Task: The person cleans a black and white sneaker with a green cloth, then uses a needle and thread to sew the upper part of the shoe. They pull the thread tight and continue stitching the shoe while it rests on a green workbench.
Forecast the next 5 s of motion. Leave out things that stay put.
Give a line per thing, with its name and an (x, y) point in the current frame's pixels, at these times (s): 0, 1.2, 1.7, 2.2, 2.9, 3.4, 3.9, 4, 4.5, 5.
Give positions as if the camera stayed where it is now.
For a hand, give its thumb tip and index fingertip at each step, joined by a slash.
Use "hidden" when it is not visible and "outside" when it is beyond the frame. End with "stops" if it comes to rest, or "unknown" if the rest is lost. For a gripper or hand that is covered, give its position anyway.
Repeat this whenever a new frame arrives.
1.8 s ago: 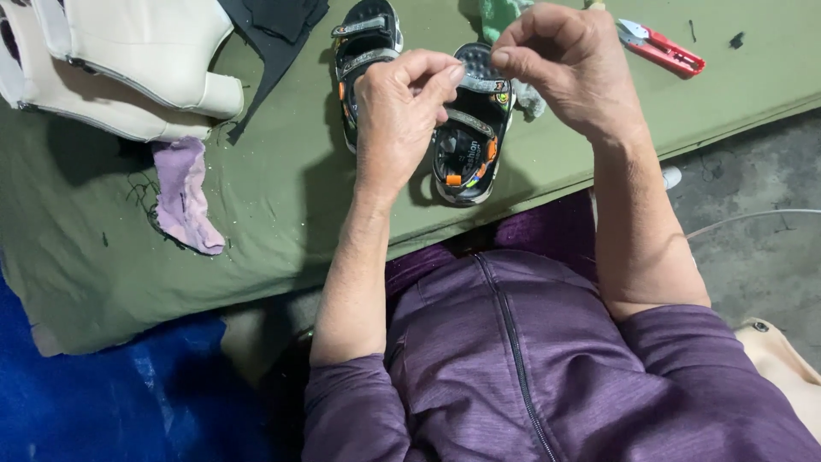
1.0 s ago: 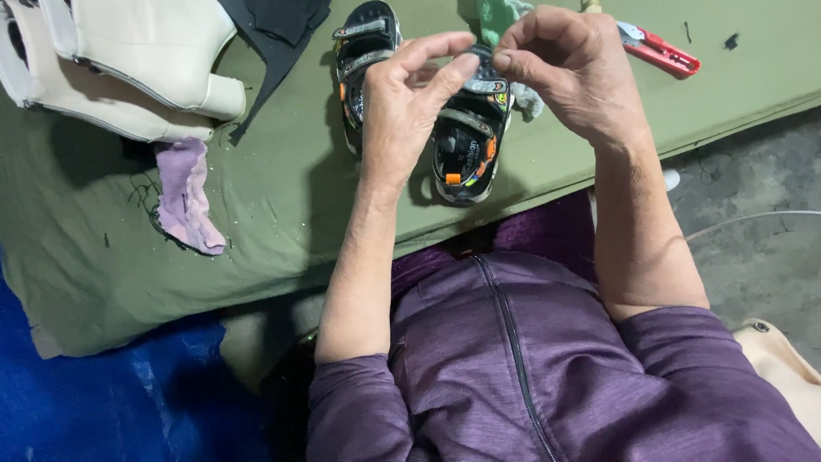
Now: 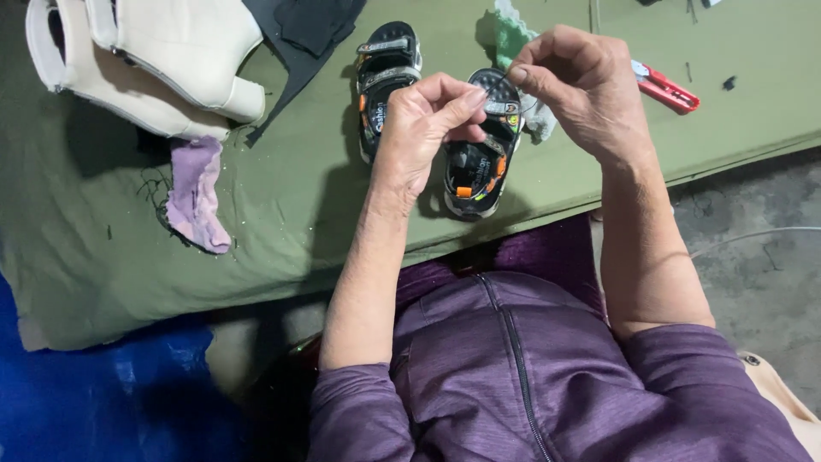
black and white child's sandal: (484, 146) (484, 146) (484, 146) (440, 132) (429, 131) (435, 137) (445, 143) (446, 143) (445, 145) (451, 148)
black thread: (500, 82) (544, 51) (636, 49) hidden hidden hidden hidden (457, 54) (471, 65) (471, 65)
green and grey cloth: (517, 46) (517, 46) (517, 46) (525, 52) (543, 63) stops
wooden-handled awl: (595, 23) (595, 23) (595, 23) (595, 23) (595, 23) (595, 23) (595, 23) (595, 23) (590, 56) (563, 101)
left hand: (482, 97)/(483, 101) (530, 52)/(525, 66) (518, 141)/(469, 68) (435, 166)/(441, 88) (457, 161)/(420, 89) (450, 135)/(406, 89) (462, 162)/(442, 113) (464, 161)/(440, 113) (464, 162)/(439, 110) (469, 169)/(451, 113)
right hand: (508, 70)/(519, 79) (543, 61)/(527, 23) (657, 13)/(650, 34) (508, 91)/(512, 89) (591, 63)/(611, 65) unknown

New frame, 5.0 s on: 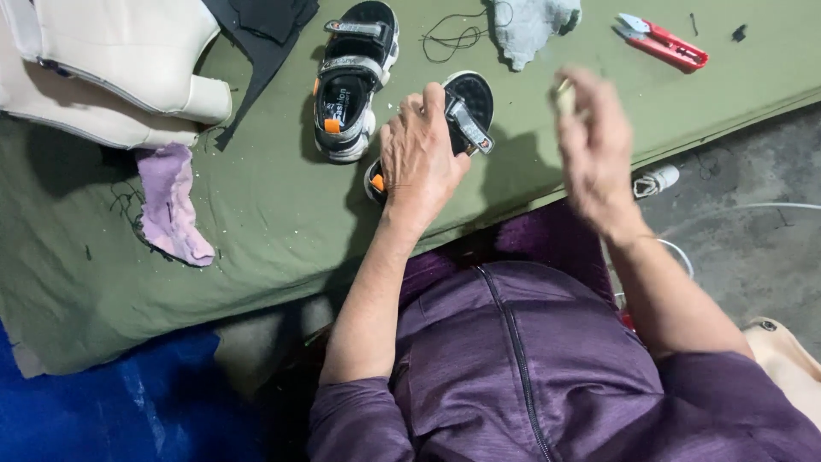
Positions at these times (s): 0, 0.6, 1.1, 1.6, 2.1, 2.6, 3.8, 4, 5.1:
black and white child's sandal: (439, 136) (440, 135) (440, 137) (438, 152) (462, 166) (464, 175) (465, 178) (466, 177) (469, 165)
wooden-handled awl: (566, 98) (496, 150) (504, 147) (515, 143) (492, 134) (483, 135) (469, 126) hidden hidden
left hand: (460, 156)/(436, 97) (461, 152)/(427, 69) (490, 117)/(427, 67) (431, 102)/(428, 80) (434, 105)/(418, 98) (439, 103)/(421, 104) (437, 107)/(423, 115) (435, 108)/(425, 113) (437, 102)/(434, 105)
right hand: (568, 101)/(560, 69) (504, 163)/(499, 135) (509, 161)/(503, 132) (515, 153)/(506, 124) (498, 154)/(491, 123) (493, 155)/(485, 125) (485, 143)/(484, 124) (486, 104)/(511, 140) (473, 76)/(482, 100)

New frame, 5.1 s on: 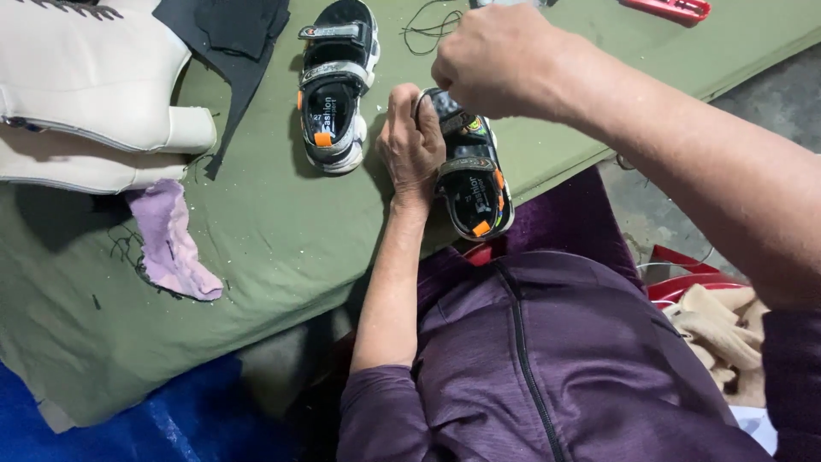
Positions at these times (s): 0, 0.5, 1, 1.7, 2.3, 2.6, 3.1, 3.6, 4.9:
wooden-handled awl: hidden hidden (460, 106) (456, 95) (471, 120) (476, 123) (480, 128) (478, 124) (446, 119)
left hand: (423, 100)/(420, 103) (427, 108)/(425, 100) (423, 105)/(423, 100) (422, 104)/(423, 99) (430, 105)/(417, 107) (439, 107)/(422, 108) (438, 105)/(424, 107) (433, 107)/(419, 112) (402, 122)/(392, 126)
right hand: (457, 67)/(469, 91) (472, 109)/(470, 105) (466, 109)/(466, 103) (462, 96)/(452, 100) (471, 128)/(454, 116) (481, 134)/(471, 116) (490, 125)/(470, 124) (484, 133)/(475, 120) (465, 140)/(450, 112)

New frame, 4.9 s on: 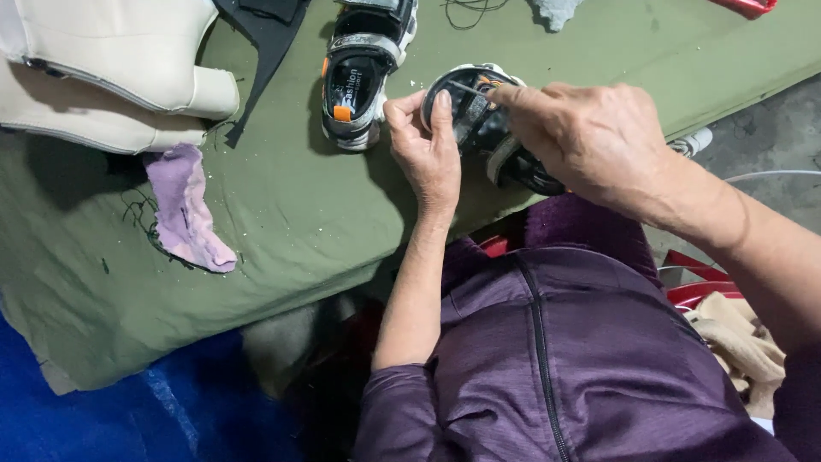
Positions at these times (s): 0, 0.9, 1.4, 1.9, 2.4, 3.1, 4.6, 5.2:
black and white child's sandal: (498, 131) (493, 129) (495, 129) (513, 136) (530, 127) (531, 129) (513, 126) (509, 126)
left hand: (440, 96)/(428, 100) (440, 98)/(427, 102) (443, 99)/(432, 104) (460, 96)/(452, 103) (460, 91)/(452, 104) (459, 93)/(455, 106) (471, 99)/(460, 108) (454, 96)/(447, 109)
right hand: (508, 119)/(494, 88) (502, 121)/(492, 102) (505, 115)/(500, 100) (497, 80)/(534, 99) (501, 81)/(497, 83) (506, 87)/(494, 102) (512, 107)/(509, 96) (546, 138)/(517, 107)

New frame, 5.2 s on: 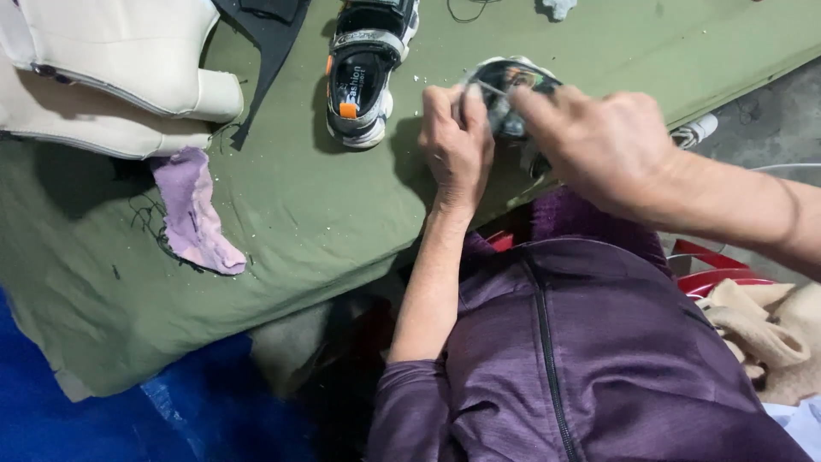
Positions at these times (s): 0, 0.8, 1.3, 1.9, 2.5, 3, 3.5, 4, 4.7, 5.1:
black and white child's sandal: (516, 115) (495, 99) (491, 100) (498, 101) (532, 108) (512, 102) (534, 107) (537, 108) (537, 88) (540, 90)
wooden-handled awl: (504, 95) (484, 72) (479, 85) (475, 82) (476, 81) (478, 81) (483, 78) (487, 79) (503, 104) (505, 107)
left hand: (459, 88)/(452, 102) (443, 87)/(427, 88) (439, 89)/(428, 98) (446, 90)/(441, 102) (456, 86)/(450, 104) (459, 89)/(453, 105) (460, 86)/(455, 101) (461, 88)/(459, 103) (470, 101)/(460, 106) (470, 98)/(460, 106)
right hand: (554, 127)/(523, 97) (505, 93)/(492, 65) (506, 100)/(487, 79) (501, 83)/(535, 91) (490, 65)/(488, 70) (526, 89)/(503, 79) (498, 76)/(502, 79) (503, 85)/(486, 86) (522, 123)/(504, 101) (527, 121)/(508, 104)

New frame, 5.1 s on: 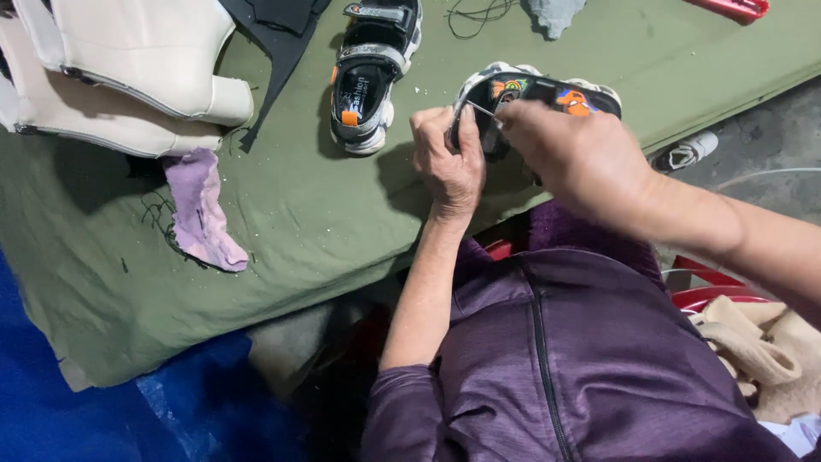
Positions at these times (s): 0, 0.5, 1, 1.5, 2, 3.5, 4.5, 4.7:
black and white child's sandal: (532, 105) (528, 102) (509, 108) (530, 106) (502, 130) (525, 128) (534, 124) (537, 122)
wooden-handled awl: (499, 121) (517, 122) (541, 104) (543, 113) (492, 137) (522, 128) (557, 150) (557, 145)
left hand: (466, 111)/(456, 118) (471, 109)/(459, 114) (451, 101)/(436, 101) (474, 106)/(463, 116) (443, 121)/(438, 133) (482, 126)/(463, 126) (501, 133)/(479, 127) (503, 134)/(481, 128)
right hand: (520, 135)/(502, 118) (523, 127)/(509, 127) (550, 120)/(536, 89) (545, 123)/(533, 93) (524, 167)/(499, 136) (560, 162)/(531, 126) (575, 155)/(530, 138) (567, 155)/(530, 136)

